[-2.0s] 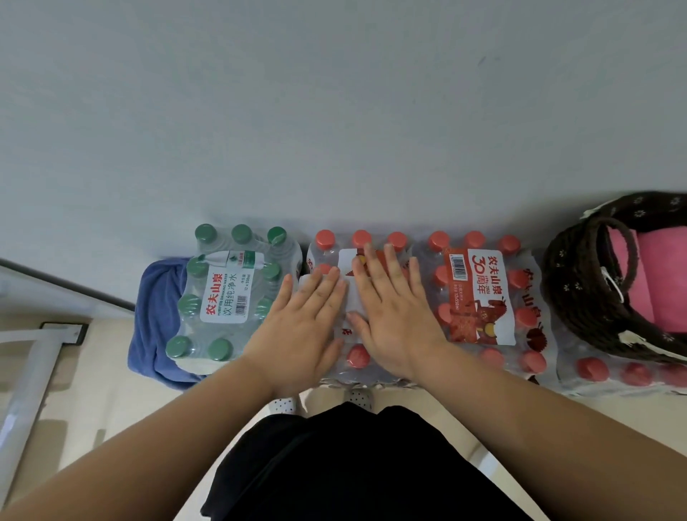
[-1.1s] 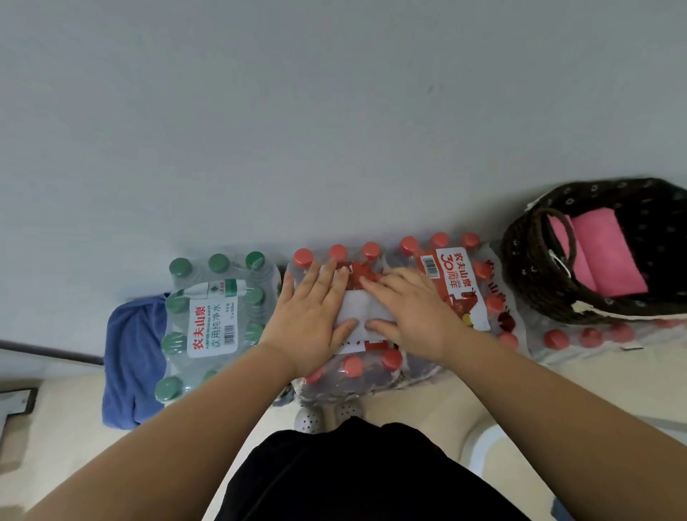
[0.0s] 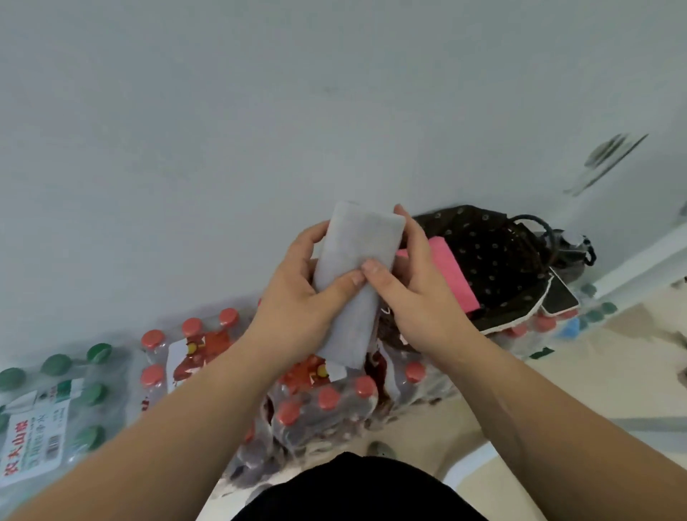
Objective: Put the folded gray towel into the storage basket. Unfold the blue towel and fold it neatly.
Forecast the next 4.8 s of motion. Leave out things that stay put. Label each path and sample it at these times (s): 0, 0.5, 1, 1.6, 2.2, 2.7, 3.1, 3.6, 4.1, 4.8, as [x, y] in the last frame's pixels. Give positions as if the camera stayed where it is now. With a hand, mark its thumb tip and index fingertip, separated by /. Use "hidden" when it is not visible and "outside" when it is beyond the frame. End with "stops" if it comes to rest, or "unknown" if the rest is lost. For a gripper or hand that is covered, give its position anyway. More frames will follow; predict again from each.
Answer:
gray towel: [356, 281] [486, 258] [482, 264] [474, 270] [472, 273] [478, 269] stops
left hand: [363, 268]/[342, 225] [469, 271]/[449, 232] [463, 304]/[454, 253] [460, 305]/[449, 257] [464, 291]/[448, 251] [469, 290]/[455, 247] [472, 290]/[466, 255] [433, 278]/[420, 228] [147, 396]/[137, 337] outside
right hand: [366, 263]/[396, 210] [496, 232]/[498, 193] [491, 246]/[478, 241] [491, 254]/[477, 243] [460, 284]/[450, 247] [499, 273]/[471, 244] [493, 275]/[466, 246] [456, 261]/[448, 223] [171, 377]/[180, 319] outside

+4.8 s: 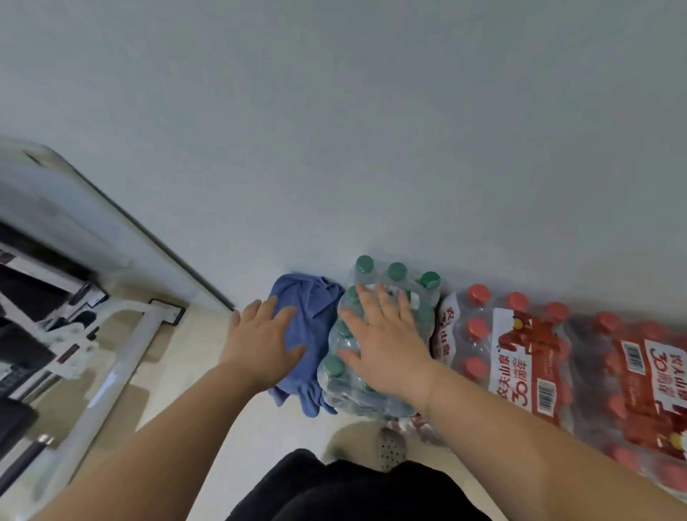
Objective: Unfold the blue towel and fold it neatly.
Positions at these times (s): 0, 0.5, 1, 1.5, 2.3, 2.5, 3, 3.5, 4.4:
blue towel: [306, 338] [306, 338] [306, 338] [282, 321] [263, 327] [270, 349] [300, 412] outside [342, 430]
left hand: [306, 341]/[293, 304] [247, 323]/[249, 297] [266, 310]/[279, 289] [257, 306]/[270, 296] [252, 332]/[255, 310] [258, 360]/[265, 363] [253, 359]/[251, 371] outside [309, 414]/[300, 406]
right hand: [337, 345]/[341, 301] [263, 328]/[283, 306] [283, 319]/[306, 301] [276, 306]/[298, 295] [284, 281]/[280, 260] [298, 323]/[289, 296] [437, 427]/[436, 476] outside [443, 496]/outside

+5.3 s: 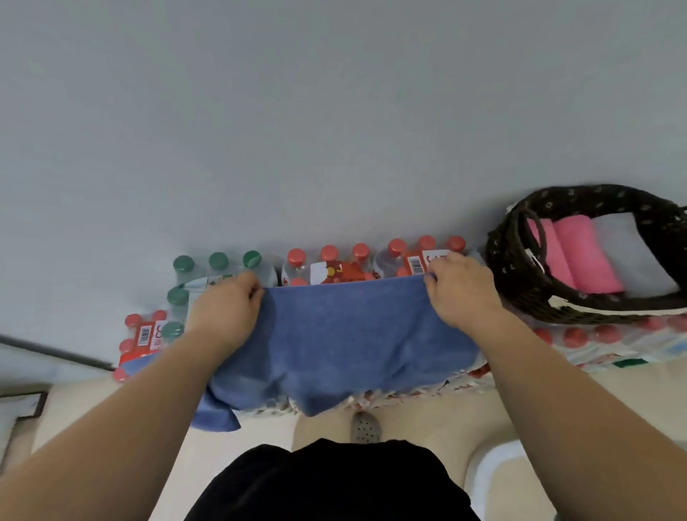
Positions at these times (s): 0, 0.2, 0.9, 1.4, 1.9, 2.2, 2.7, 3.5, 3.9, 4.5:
blue towel: [327, 344] [332, 334] [333, 313] [340, 309] [338, 314] [326, 314] [309, 312] [267, 311] stops
left hand: [256, 286]/[252, 296] [259, 278]/[249, 292] [276, 255]/[262, 256] [227, 303]/[189, 302] [178, 328]/[175, 334] [149, 271]/[150, 279] [155, 302]/[147, 304] [135, 349]/[142, 329] [121, 357]/[138, 316] [139, 380]/[140, 389]
right hand: [431, 273]/[434, 274] [430, 261]/[429, 261] [387, 286]/[414, 249] [378, 282]/[398, 240] [355, 302]/[365, 260] [355, 299]/[365, 259] [256, 334]/[283, 295] [121, 306]/[135, 273] [136, 307]/[148, 287] [171, 263]/[176, 278]

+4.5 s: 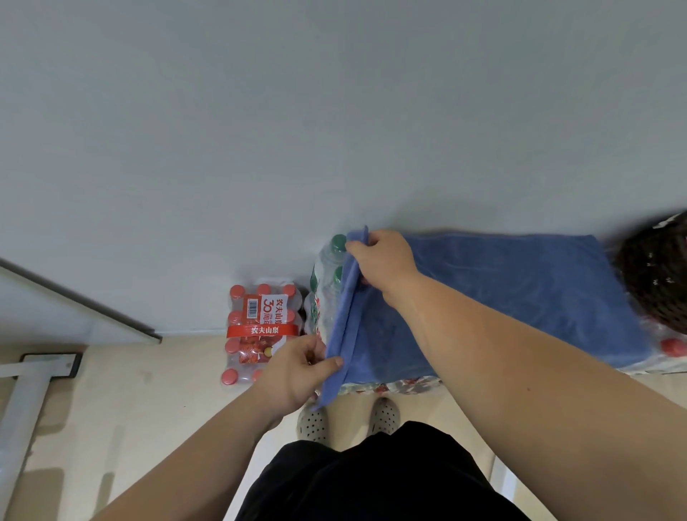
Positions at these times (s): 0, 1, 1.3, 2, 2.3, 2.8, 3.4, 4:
blue towel: [478, 301] [480, 305] [507, 305] [523, 305] [544, 302] [546, 301] [560, 309] [552, 311]
left hand: [340, 359]/[326, 367] [402, 358]/[389, 347] [481, 354]/[475, 346] [535, 353]/[539, 339] [591, 345]/[595, 334] [626, 346]/[614, 344] [510, 326]/[511, 332] [495, 350]/[495, 357]
right hand: [352, 243]/[363, 259] [393, 219]/[395, 221] [465, 224]/[480, 220] [508, 256]/[495, 228] [553, 244]/[538, 219] [595, 257]/[586, 240] [515, 258]/[499, 241] [486, 232]/[471, 235]

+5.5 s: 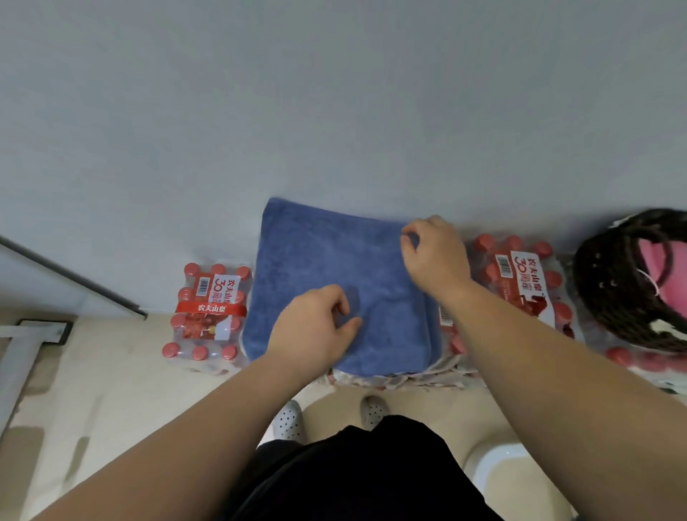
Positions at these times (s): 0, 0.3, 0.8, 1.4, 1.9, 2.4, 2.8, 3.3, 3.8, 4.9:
blue towel: [343, 288] [353, 285] [363, 287] [373, 290] [383, 291] [378, 290] [369, 293] [363, 293] [362, 293] [378, 283]
left hand: [356, 318]/[342, 314] [434, 338]/[407, 332] [422, 376]/[420, 361] [417, 355]/[423, 363] [440, 358]/[440, 362] [433, 366]/[431, 370] [395, 298]/[386, 307] [308, 219]/[300, 238] [294, 214]/[295, 219] [288, 195]/[276, 197]
right hand: [406, 238]/[405, 238] [433, 270]/[434, 245] [427, 275]/[422, 236] [419, 258]/[411, 239] [447, 239]/[440, 223] [450, 258]/[449, 242] [436, 246]/[439, 225] [433, 237]/[429, 231] [438, 233]/[439, 234] [477, 212]/[461, 201]

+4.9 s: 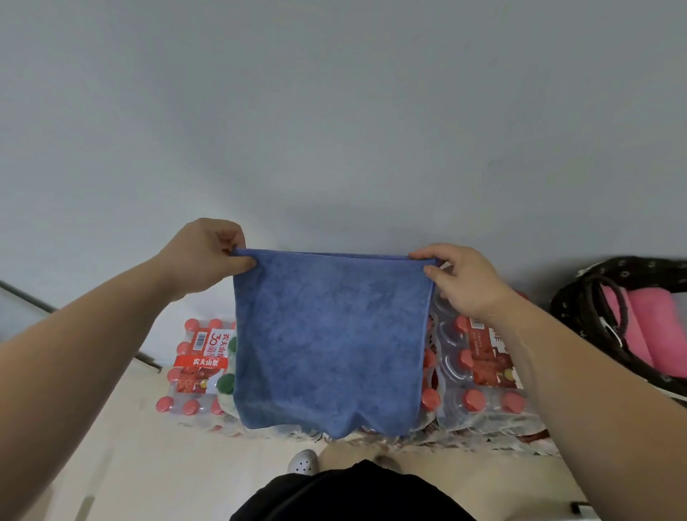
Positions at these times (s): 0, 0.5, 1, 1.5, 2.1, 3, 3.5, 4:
blue towel: [333, 338] [340, 336] [335, 331] [333, 313] [333, 343] stops
left hand: [250, 262]/[237, 264] [259, 261]/[245, 258] [248, 245]/[249, 249] [247, 240]/[254, 235] [236, 375]/[245, 361] [297, 380]/[293, 384] [267, 315]/[258, 307] [258, 294]/[255, 292]
right hand: [428, 268]/[412, 258] [442, 259]/[436, 262] [428, 253]/[422, 249] [416, 249]/[417, 245] [424, 362]/[422, 357] [360, 391]/[361, 390] [331, 337]/[349, 298] [322, 360]/[361, 297]

